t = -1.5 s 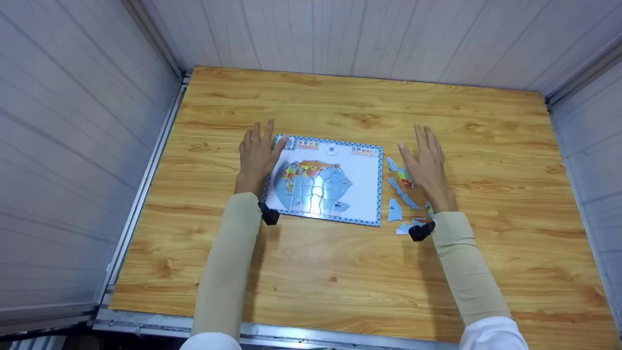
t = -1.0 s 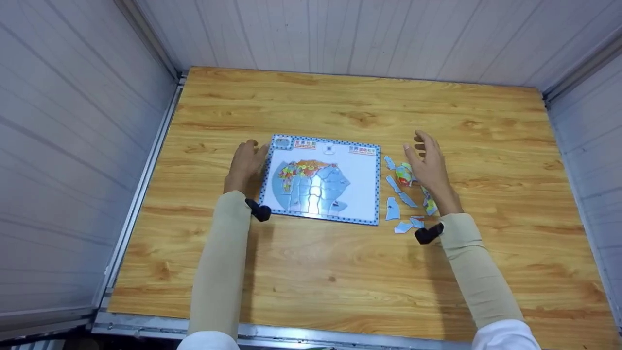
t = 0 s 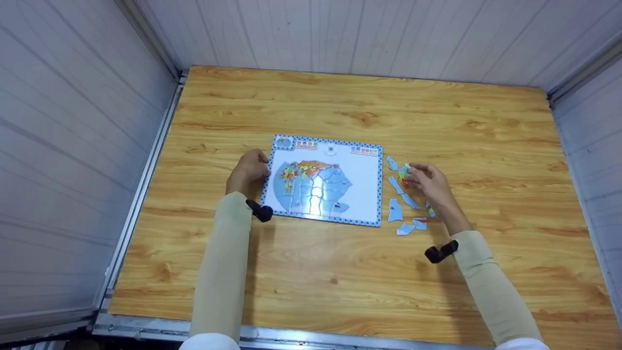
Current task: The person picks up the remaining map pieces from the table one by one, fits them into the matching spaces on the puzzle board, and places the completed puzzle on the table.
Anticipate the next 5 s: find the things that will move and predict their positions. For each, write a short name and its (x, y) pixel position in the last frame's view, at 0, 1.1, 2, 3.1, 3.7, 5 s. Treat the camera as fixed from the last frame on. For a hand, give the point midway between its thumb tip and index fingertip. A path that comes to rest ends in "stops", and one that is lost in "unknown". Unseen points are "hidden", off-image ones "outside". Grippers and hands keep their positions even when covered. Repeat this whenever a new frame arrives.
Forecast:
light blue triangular puzzle piece: (395, 212) (395, 212) (395, 212) (395, 210) (395, 212) (380, 198)
right hand: (408, 164) (395, 190) (391, 199) (393, 200) (394, 200) (382, 188)

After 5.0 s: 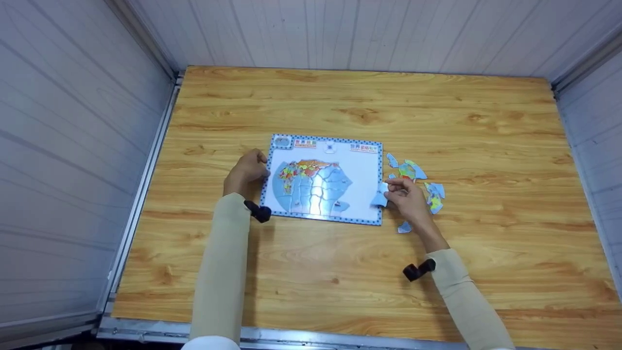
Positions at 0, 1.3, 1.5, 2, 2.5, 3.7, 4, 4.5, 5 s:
light blue triangular puzzle piece: (380, 196) (356, 193) (354, 194) (349, 194) stops
right hand: (382, 186) (359, 183) (356, 184) stops

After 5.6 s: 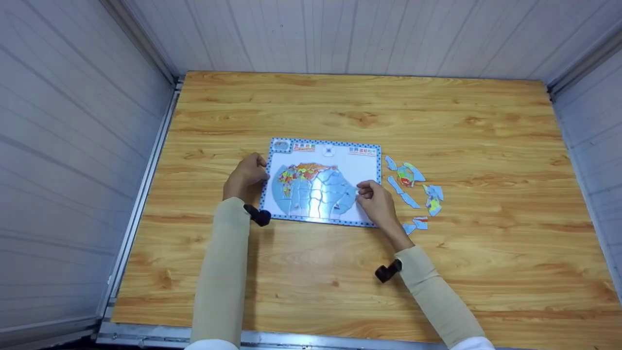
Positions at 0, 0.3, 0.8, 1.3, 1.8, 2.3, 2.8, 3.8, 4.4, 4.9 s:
right hand: (355, 190) (358, 189) (363, 189) (373, 190) (381, 191) (391, 195) (402, 203) (410, 210) (409, 214) (407, 224)

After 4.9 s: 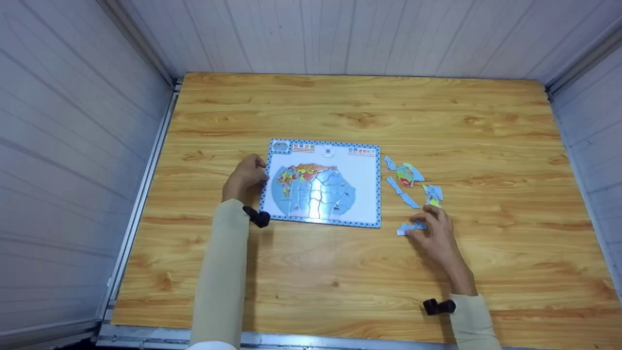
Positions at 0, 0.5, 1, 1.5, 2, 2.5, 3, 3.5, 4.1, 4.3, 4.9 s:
small light blue puzzle piece: (405, 229) (405, 229) (406, 228) (406, 228) (408, 229) (414, 222) (410, 217) (395, 213) (377, 213) (371, 214) (356, 218)
right hand: (407, 224) (405, 228) (404, 227) (403, 227) (407, 228) (408, 222) (403, 216) (389, 212) (373, 213) (367, 213) (351, 217)

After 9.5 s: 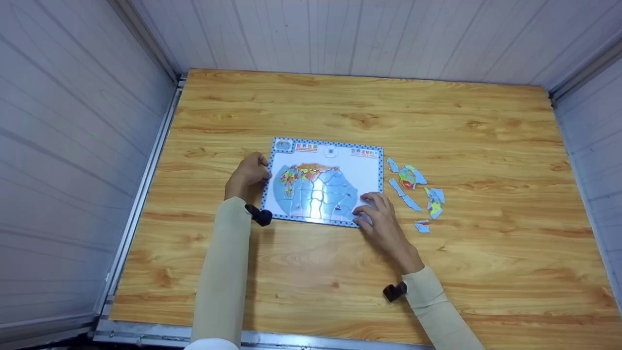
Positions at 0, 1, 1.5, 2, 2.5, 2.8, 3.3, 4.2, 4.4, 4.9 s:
right hand: (350, 215) (365, 209) (378, 210) (391, 209) (406, 210) (412, 213) (420, 217) (423, 226) stops

